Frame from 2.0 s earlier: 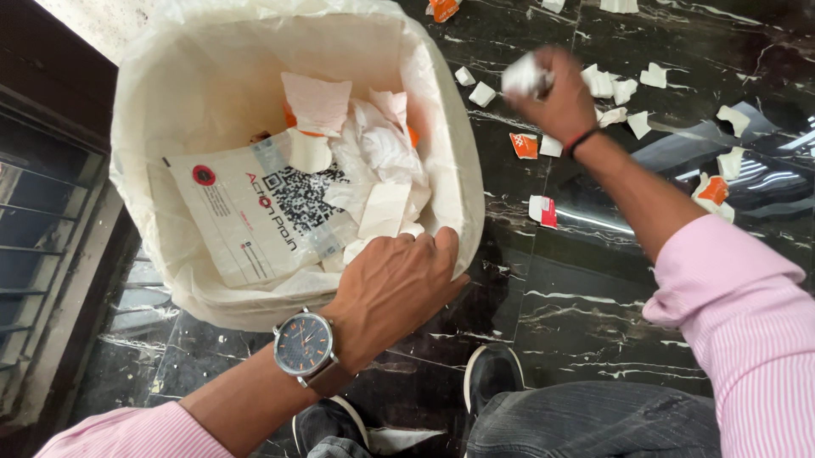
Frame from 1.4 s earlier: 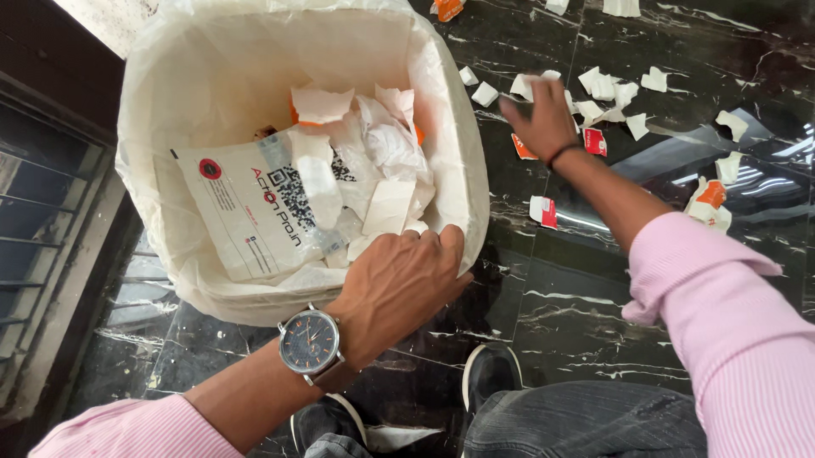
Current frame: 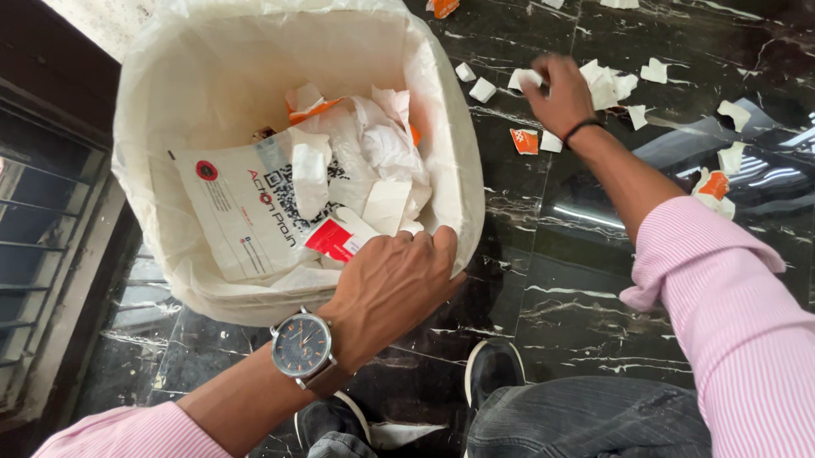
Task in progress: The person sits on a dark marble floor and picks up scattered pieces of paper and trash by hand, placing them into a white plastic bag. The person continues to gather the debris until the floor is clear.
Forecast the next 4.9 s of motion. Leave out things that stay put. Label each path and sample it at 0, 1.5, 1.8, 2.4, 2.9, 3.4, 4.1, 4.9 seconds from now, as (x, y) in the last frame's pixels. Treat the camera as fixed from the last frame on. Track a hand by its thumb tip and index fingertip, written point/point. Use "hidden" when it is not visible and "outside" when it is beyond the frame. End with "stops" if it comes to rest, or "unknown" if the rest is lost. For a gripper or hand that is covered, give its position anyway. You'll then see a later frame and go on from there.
bin lined with white plastic bag: (297, 159) (305, 161) (305, 157) (307, 159) (286, 159) (303, 157) (232, 185) (218, 155)
red and white carton piece: (339, 237) (340, 243) (343, 243) (342, 243) (332, 239) (343, 240) (284, 251) (290, 215)
white folded paper piece: (309, 178) (313, 186) (316, 184) (317, 181) (300, 179) (312, 178) (236, 200) (232, 174)
orange square paper cup scrap: (525, 141) (496, 210) (504, 63) hidden hidden hidden hidden hidden
small white square paper scrap: (551, 141) (551, 141) (551, 141) (551, 141) (551, 141) (500, 154) hidden hidden
left hand: (460, 273)/(426, 261) (466, 286)/(426, 267) (467, 281)/(432, 265) (467, 282)/(434, 266) (460, 270)/(427, 252) (456, 262)/(433, 260) (408, 235)/(366, 216) (408, 211)/(373, 216)
right hand: (522, 79)/(536, 68) (502, 213)/(502, 203) (489, 74)/(498, 71) (499, 54)/(507, 52) (544, 155)/(553, 116) (499, 172)/(502, 149) (503, 76)/(487, 53) (350, 97)/(357, 49)

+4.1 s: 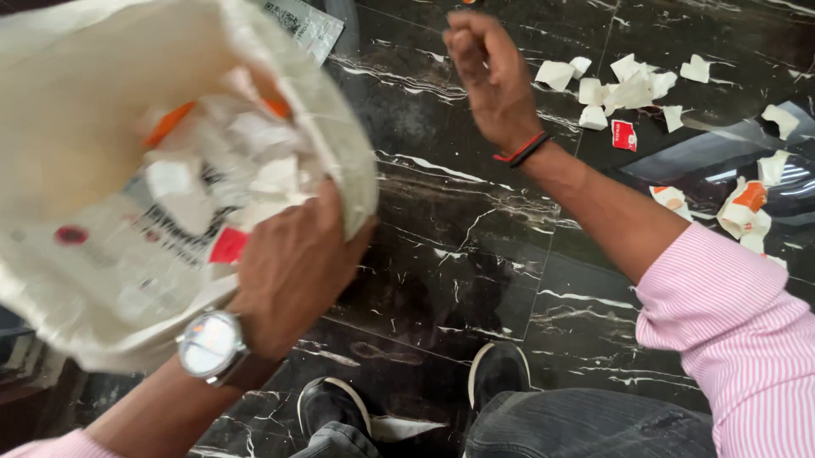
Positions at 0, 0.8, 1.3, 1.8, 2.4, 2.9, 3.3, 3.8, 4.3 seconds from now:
bin lined with white plastic bag: (172, 178) (160, 148) (152, 151) (239, 135) (228, 129) (228, 103) (219, 125) (197, 144) (216, 126)
red and white carton piece: (230, 246) (239, 213) (227, 231) (270, 203) (266, 200) (274, 208) (258, 234) (243, 247) (256, 240)
white folded paper piece: (178, 193) (177, 168) (179, 170) (249, 147) (236, 135) hidden hidden hidden hidden
plastic mailer with QR code: (303, 25) (303, 25) (504, 185) (535, 261) (497, 90) hidden hidden hidden hidden
left hand: (368, 224)/(327, 207) (370, 199)/(333, 205) (372, 228)/(329, 224) (413, 229)/(369, 202) (415, 222)/(371, 210) (420, 249)/(385, 231) (409, 280)/(382, 240) (391, 287)/(350, 249) (410, 287)/(386, 256)
right hand: (459, 46)/(449, 24) (333, 87)/(337, 36) (519, 226)/(531, 206) (527, 248)/(542, 218) outside (330, 180)/(303, 96) (533, 245)/(536, 229) (543, 289)/(540, 283) (519, 310)/(514, 308)

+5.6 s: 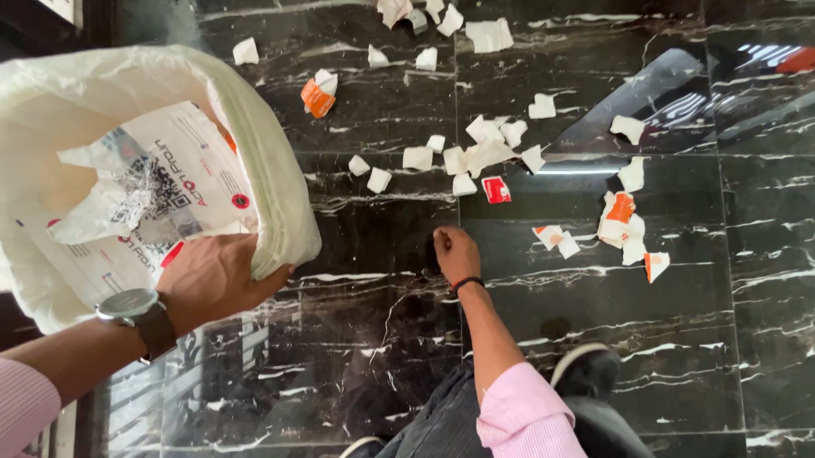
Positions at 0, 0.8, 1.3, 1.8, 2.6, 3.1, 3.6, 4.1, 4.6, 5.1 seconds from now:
bin lined with white plastic bag: (146, 191) (128, 190) (128, 190) (105, 207) (130, 193) (139, 193) (124, 191) (135, 187) (192, 174) (147, 193)
red and white carton piece: (172, 254) (166, 257) (183, 262) (163, 282) (164, 256) (171, 256) (165, 258) (167, 251) (175, 255) (184, 260)
plastic mailer with QR code: (153, 178) (147, 181) (157, 178) (136, 195) (144, 178) (160, 177) (143, 178) (148, 171) (164, 159) (165, 175)
white paper scrap: (463, 184) (452, 233) (253, 165) (201, 246) (206, 216) (214, 217) (203, 218) (207, 211) (210, 201) (222, 222)
white scrap with orange edge: (549, 235) (549, 235) (549, 235) (549, 235) (540, 227) (482, 200) (365, 146) (234, 209) (233, 196) (254, 220)
small white paper scrap: (568, 246) (568, 246) (568, 246) (568, 246) (568, 246) (568, 246) (568, 246) (568, 246) (542, 249) (495, 252)
left hand: (284, 270)/(277, 247) (287, 274)/(273, 255) (298, 280)/(273, 273) (295, 284)/(285, 268) (288, 261)/(259, 247) (291, 265)/(263, 251) (291, 262)/(262, 254) (284, 258)/(256, 250) (284, 251)/(251, 237) (303, 269)/(277, 262)
right hand: (437, 233)/(438, 232) (442, 251)/(440, 245) (240, 204)/(229, 196) (481, 215)/(474, 209) (543, 231)/(552, 217) (498, 256)/(518, 221) (351, 170)/(359, 127) (495, 173)/(502, 162) (540, 266)/(543, 247) (501, 256)/(504, 238)

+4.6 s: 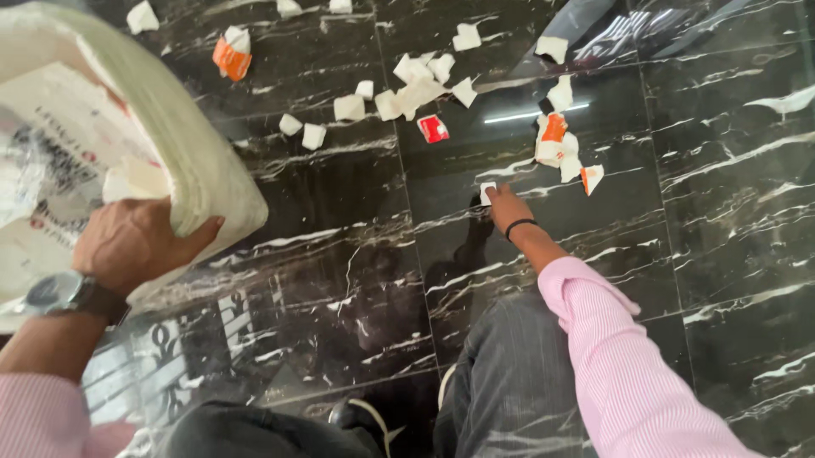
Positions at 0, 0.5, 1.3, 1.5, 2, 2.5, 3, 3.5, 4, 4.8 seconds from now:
bin lined with white plastic bag: (96, 159) (45, 185) (62, 205) (48, 200) (140, 150) (85, 166) (38, 177) (33, 197) (43, 199) (49, 200)
red and white carton piece: (96, 248) (107, 251) (126, 271) (115, 265) hidden hidden hidden (102, 266) hidden hidden
plastic mailer with QR code: (57, 146) (61, 163) (88, 180) (73, 171) (96, 135) (51, 151) (44, 150) (64, 178) (73, 163) (79, 169)
white paper scrap: (122, 186) (143, 205) (151, 220) (146, 215) (134, 203) (120, 190) (120, 195) (130, 214) (136, 215) (142, 216)
white scrap with orange edge: (149, 178) (180, 198) (192, 210) (186, 207) (168, 198) (150, 188) (158, 189) (172, 204) (180, 202) (186, 203)
small white paper scrap: (488, 193) (442, 203) outside (10, 295) (43, 254) (73, 217) (35, 235) outside hidden hidden
large white torn paper piece: (549, 150) (549, 150) (549, 150) (549, 150) (549, 150) (443, 171) (432, 179) outside outside outside
large orange and white cup piece: (554, 129) (554, 129) (554, 129) (554, 129) (554, 129) (445, 149) (443, 150) (361, 153) stops
left hand: (219, 228)/(182, 220) (240, 242)/(213, 240) (249, 255)/(227, 249) (247, 258)/(211, 253) (214, 229)/(189, 221) (216, 233)/(192, 222) (219, 237)/(189, 237) (232, 252)/(202, 248) (238, 250)/(209, 248) (248, 252)/(220, 245)
right hand: (491, 211)/(492, 192) (452, 206)/(453, 188) (234, 148)/(239, 135) (434, 137)/(435, 139) (549, 172)/(576, 142) (444, 197)/(448, 171) (452, 167)/(456, 167) (143, 130)/(130, 94) (390, 180)/(388, 154) (355, 197)/(367, 155)

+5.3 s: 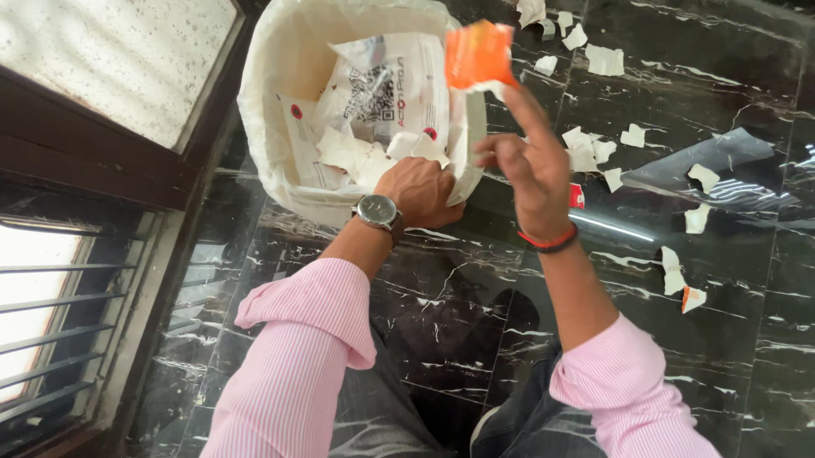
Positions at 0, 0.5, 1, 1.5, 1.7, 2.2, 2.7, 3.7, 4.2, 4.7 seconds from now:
bin lined with white plastic bag: (362, 108) (367, 109) (345, 99) (353, 98) (350, 102) (350, 100) (349, 105) (415, 97) (388, 104) (355, 95)
plastic mailer with QR code: (387, 84) (398, 76) (382, 61) (386, 63) (382, 64) (383, 61) (381, 64) (420, 70) (409, 53) (384, 60)
white scrap with orange edge: (430, 150) (423, 146) (415, 142) (418, 144) (417, 147) (418, 146) (418, 148) hidden hidden hidden
large white torn paper piece: (353, 153) (358, 160) (348, 145) (357, 142) (354, 146) (354, 145) (352, 149) (362, 140) (366, 135) (356, 144)
large orange and white cup piece: (480, 57) (401, 88) (386, 101) (391, 102) (388, 105) (389, 105) (390, 107) (404, 89) (401, 90) (393, 100)
red square carton piece: (576, 196) (576, 196) (576, 196) (576, 196) (567, 187) (536, 203) (524, 173) (449, 126) (449, 125) hidden
triangular white and orange cup scrap: (693, 298) (693, 298) (693, 298) (693, 298) (693, 298) (693, 298) (693, 298) (697, 282) (614, 211) (590, 211)
white cup scrap with orange back: (670, 258) (670, 258) (670, 258) (670, 258) (670, 258) (670, 258) (670, 258) (670, 258) (576, 203) (530, 158)
left hand: (457, 205)/(435, 193) (456, 204)/(450, 192) (443, 196)/(420, 184) (442, 195)/(418, 182) (442, 197)/(416, 185) (444, 198)/(417, 186) (446, 198)/(419, 186) (437, 187)/(410, 163) (437, 186)/(405, 171) (448, 193)/(426, 178)
right hand: (508, 147)/(509, 93) (412, 178)/(408, 124) (536, 189)/(553, 171) (524, 213)/(556, 186) (533, 210)/(564, 184) (528, 218)/(544, 192) (520, 167)/(530, 163) (674, 271)/(715, 266) (563, 224)/(581, 207) (525, 155)/(529, 137)

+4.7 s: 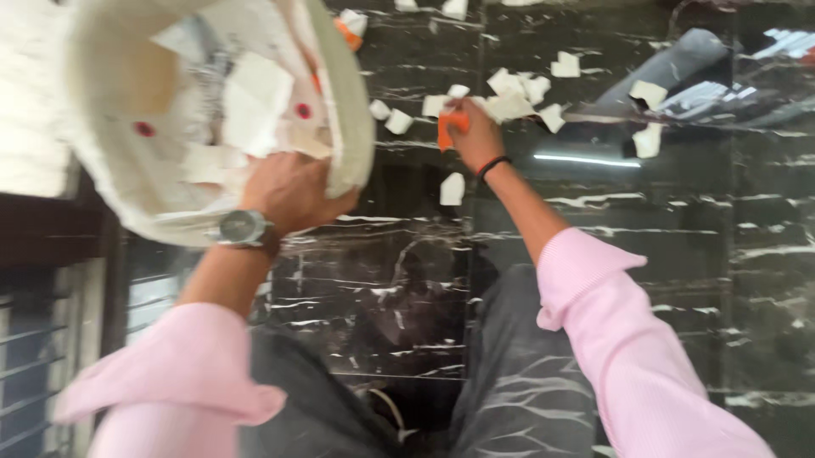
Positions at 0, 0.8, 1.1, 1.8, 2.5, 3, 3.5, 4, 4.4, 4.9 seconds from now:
bin lined with white plastic bag: (214, 104) (200, 111) (198, 104) (206, 110) (205, 118) (182, 115) (171, 111) (182, 107) (175, 113) (180, 105)
plastic mailer with QR code: (236, 57) (221, 62) (216, 55) (223, 61) (222, 77) (198, 72) (187, 67) (204, 59) (187, 64) (194, 57)
large white torn paper piece: (214, 165) (192, 170) (192, 168) hidden hidden hidden hidden hidden hidden hidden
large orange and white cup piece: (256, 102) (260, 113) (257, 110) (262, 117) (283, 127) hidden hidden hidden hidden hidden
triangular white and orange cup scrap: (538, 165) (500, 174) (500, 174) (500, 174) (347, 67) (266, 110) (261, 110) (261, 104) (252, 111) (255, 103)
white cup scrap with orange back: (452, 127) (239, 141) (236, 138) (235, 145) (253, 151) (238, 147) (229, 148) (231, 140) (222, 146) (224, 136)
small white curved paper scrap: (399, 122) (399, 122) (399, 122) (399, 122) (399, 122) (399, 122) (399, 122) (399, 122) (413, 133) (419, 131)
left hand: (355, 191)/(331, 178) (349, 192)/(318, 185) (348, 191)/(322, 181) (356, 192)/(326, 187) (364, 191)/(331, 188) (353, 166)/(320, 161) (346, 166)/(313, 164) (348, 162)/(312, 160) (333, 163)/(294, 167) (344, 161)/(309, 165)
right hand: (449, 125)/(448, 104) (444, 182)/(457, 151) (442, 192)/(444, 181) (462, 148)/(473, 111) (332, 61)/(316, 18) (478, 119)/(490, 86) (441, 172)/(447, 155) (439, 119)/(446, 110) (426, 149)/(405, 132) (416, 146)/(419, 119)

